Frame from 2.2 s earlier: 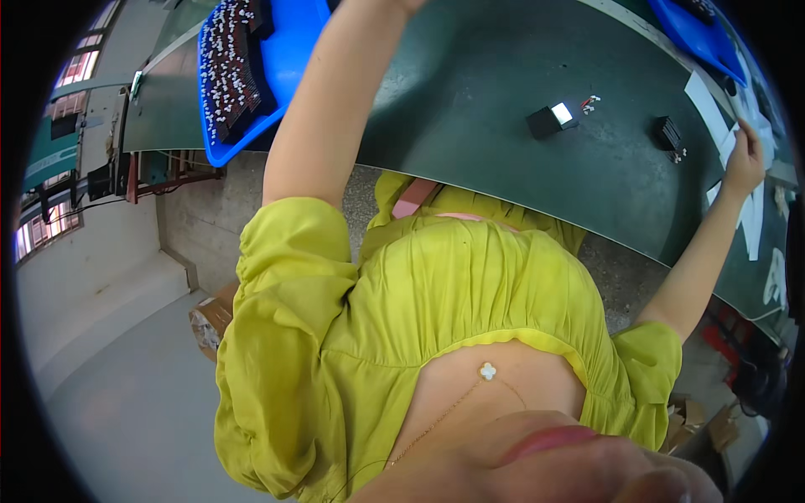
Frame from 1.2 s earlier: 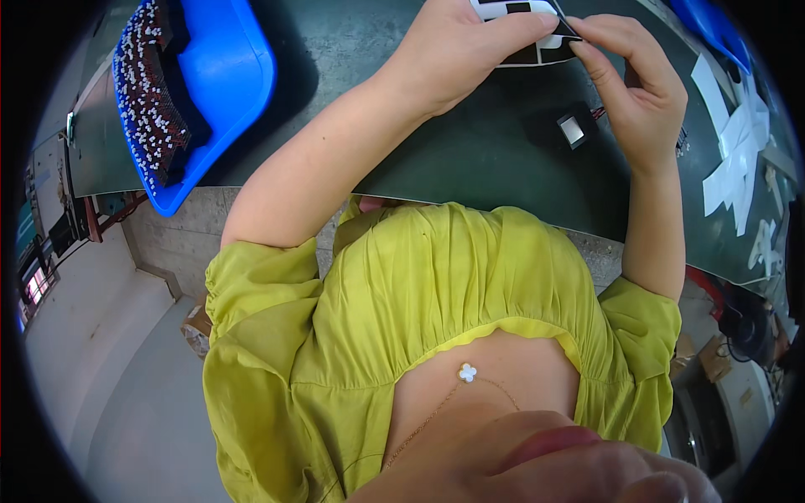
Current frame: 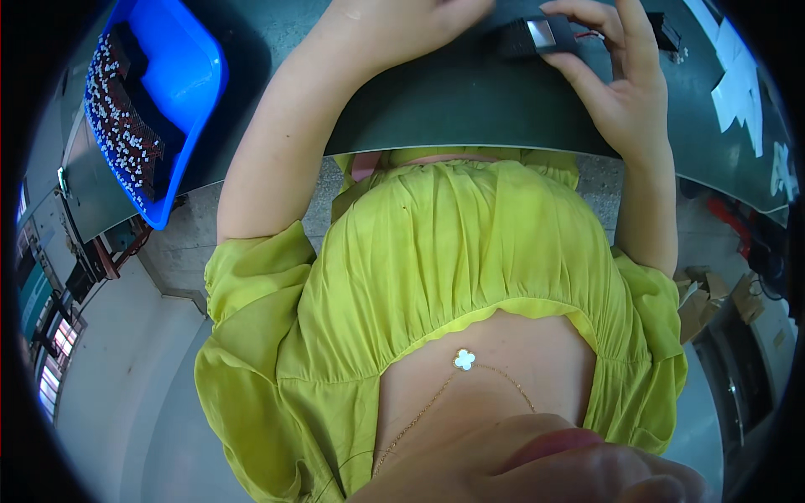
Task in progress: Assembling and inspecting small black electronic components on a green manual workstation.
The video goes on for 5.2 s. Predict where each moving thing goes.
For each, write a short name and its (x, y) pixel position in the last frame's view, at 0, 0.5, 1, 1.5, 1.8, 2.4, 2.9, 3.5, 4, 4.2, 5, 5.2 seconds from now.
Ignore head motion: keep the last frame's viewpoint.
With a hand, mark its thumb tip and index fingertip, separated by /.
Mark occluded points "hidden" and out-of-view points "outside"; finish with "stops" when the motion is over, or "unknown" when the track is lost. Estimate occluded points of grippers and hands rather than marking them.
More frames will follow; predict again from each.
black sticker with cutout: (546, 9) (575, 44) (568, 40) (558, 39) (554, 40) hidden hidden hidden (538, 34) (540, 40) hidden hidden
left hand: outside (514, 47)/(516, 11) (521, 50)/(521, 10) (518, 49)/(514, 14) (521, 50)/(526, 10) (505, 47)/(514, 9) (506, 47)/(518, 8) (523, 53)/(528, 8) (515, 56)/(523, 10) (502, 59)/(507, 15) outside outside
right hand: (548, 60)/outside (597, 37)/(599, 31) (588, 30)/(592, 33) (573, 23)/(575, 26) (578, 21)/(576, 25) (552, 15)/(548, 11) (552, 16)/(548, 15) (549, 33)/(565, 22) (539, 52)/(550, 20) (540, 59)/(555, 22) outside outside

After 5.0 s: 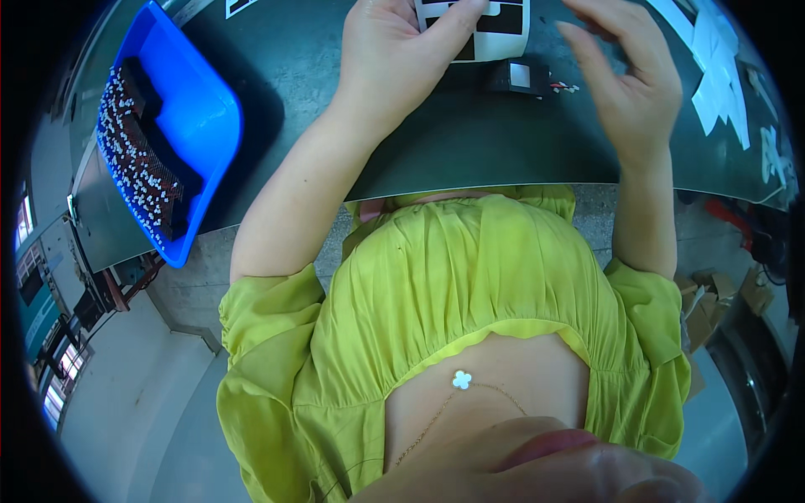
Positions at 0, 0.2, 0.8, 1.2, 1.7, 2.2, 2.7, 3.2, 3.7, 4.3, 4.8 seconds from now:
white backing sheet of black stickers: (478, 25) (477, 17) (476, 18) (476, 15) (484, 20) (532, 39) (532, 39) hidden hidden hidden hidden
black wired component with shiny window: (527, 78) (527, 78) (527, 78) (527, 78) (527, 78) (536, 76) (546, 77) (540, 74) (535, 74) stops
black sticker with cutout: (503, 19) (501, 13) (504, 15) (499, 16) (497, 30) (540, 61) (569, 87) (553, 81) (546, 81) stops
left hand: (469, 6)/outside (473, 1)/outside outside outside outside (503, 93)/(503, 47) (514, 95)/(506, 61) (515, 95)/(506, 57) (511, 95)/(503, 57) stops
right hand: (562, 22)/(567, 4) (522, 13)/outside (525, 11)/outside (535, 4)/outside (526, 35)/(521, 23) (545, 101)/outside (598, 70)/(585, 72) (568, 72)/(557, 54) (562, 62)/(559, 63) (559, 64)/(558, 64) (555, 63)/(554, 66)

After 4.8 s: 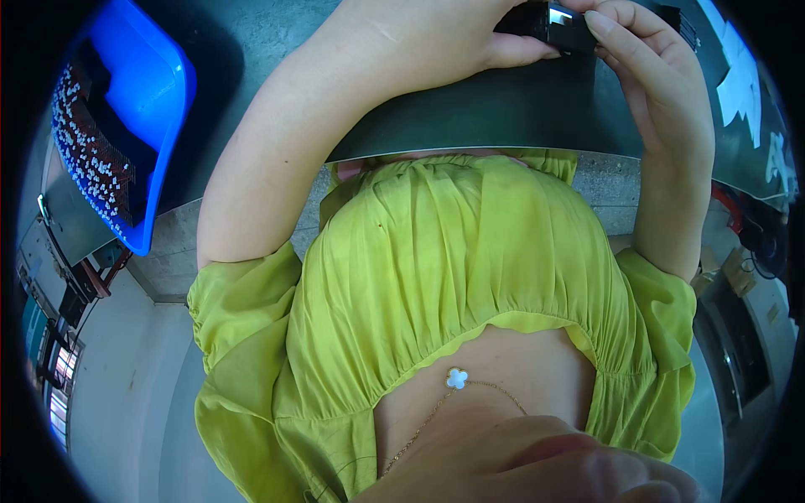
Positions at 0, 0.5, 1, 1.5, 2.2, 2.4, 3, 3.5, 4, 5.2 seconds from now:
black wired component with shiny window: (566, 25) (569, 28) (569, 27) (572, 27) (684, 32) hidden hidden hidden hidden hidden
black sticker with cutout: hidden hidden hidden hidden hidden outside outside outside (582, 38) (574, 37)
left hand: (528, 44)/outside (528, 39)/outside (540, 45)/outside (543, 47)/(549, 0) unknown
right hand: (591, 17)/(589, 20) (584, 22)/(585, 23) (578, 29)/(593, 23) (573, 50)/(582, 11) (695, 51)/(700, 45) (637, 4)/outside outside (646, 9)/(653, 0) (611, 31)/(610, 21) (585, 15)/(580, 24)

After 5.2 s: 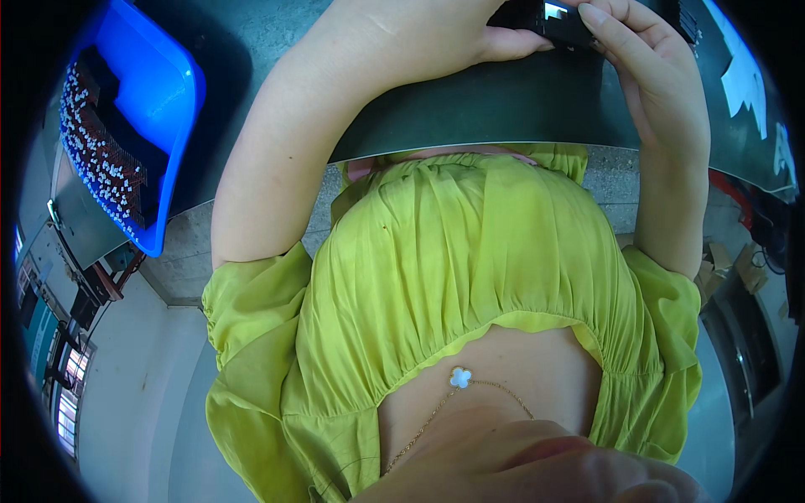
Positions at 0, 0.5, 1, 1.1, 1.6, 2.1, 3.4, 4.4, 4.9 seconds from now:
black wired component with shiny window: (562, 20) (564, 20) (561, 26) (553, 25) (554, 24) (565, 19) (676, 35) hidden hidden
black sticker with cutout: (569, 28) (569, 27) (562, 28) (555, 26) (559, 24) (563, 21) (675, 37) hidden hidden
left hand: (517, 36)/outside (521, 40)/outside (510, 34)/outside (499, 27)/outside (531, 38)/outside (540, 43)/outside (549, 36)/outside unknown
right hand: (578, 5)/(574, 15) (578, 6)/(575, 12) (569, 3)/(563, 5) (565, 4)/(559, 4) (560, 14)/(574, 10) (577, 20)/outside (685, 53)/(691, 38) outside outside

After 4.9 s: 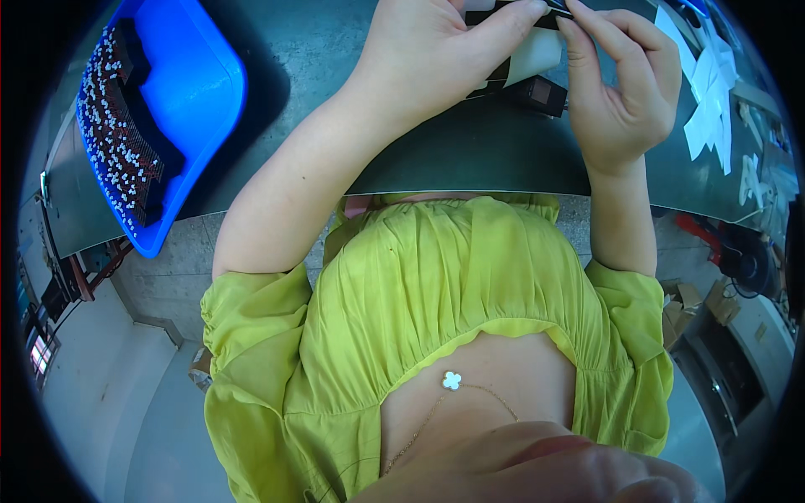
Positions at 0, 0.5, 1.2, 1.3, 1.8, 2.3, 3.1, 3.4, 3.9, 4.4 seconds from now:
black sticker with cutout: (553, 14) (542, 19) (583, 41) (608, 32) (557, 98) stops
left hand: (527, 10)/outside (522, 1)/outside outside (506, 24)/outside (517, 105)/(512, 70) (517, 106)/(515, 70) (523, 106)/(523, 70) (519, 107)/(517, 69) (518, 103)/(517, 69) (518, 99)/(517, 66)
right hand: (557, 19)/(568, 0) (558, 21)/(564, 8) (591, 66)/(603, 57) (585, 80)/(593, 70) (580, 97)/(580, 91) (561, 85)/(565, 89) stops

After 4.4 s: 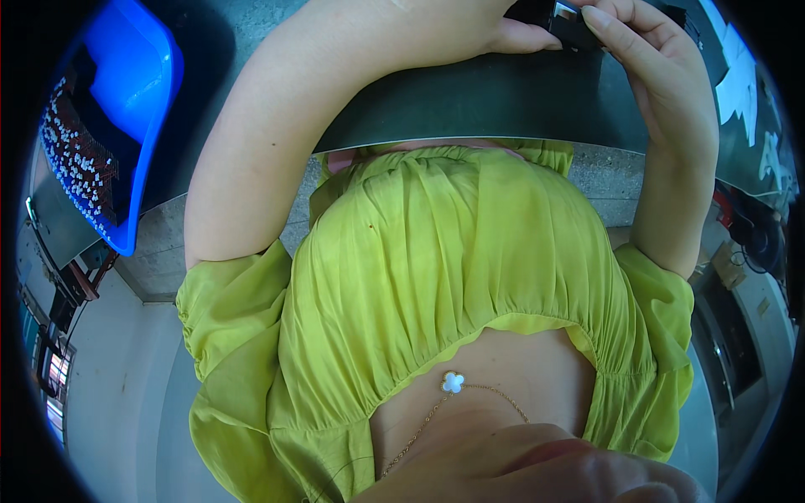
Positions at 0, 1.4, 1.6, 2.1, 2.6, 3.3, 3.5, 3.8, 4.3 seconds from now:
black wired component with shiny window: (571, 20) (566, 21) (564, 20) (570, 22) (567, 31) (573, 26) (561, 22) (565, 29) (678, 38)
black sticker with cutout: (575, 30) (566, 25) (564, 25) (569, 25) (564, 33) (571, 28) (556, 24) (558, 30) hidden
left hand: (529, 26)/outside (528, 24)/outside (529, 23)/outside (533, 33)/outside (525, 37)/(533, 0) (532, 38)/outside (506, 28)/outside (504, 33)/outside outside
right hand: (583, 14)/(585, 17) (572, 13)/(581, 11) (572, 16)/(587, 16) (599, 8)/outside (569, 40)/(588, 21) (564, 39)/(581, 12) (550, 41)/(576, 10) (555, 45)/(586, 19) (675, 49)/(690, 44)

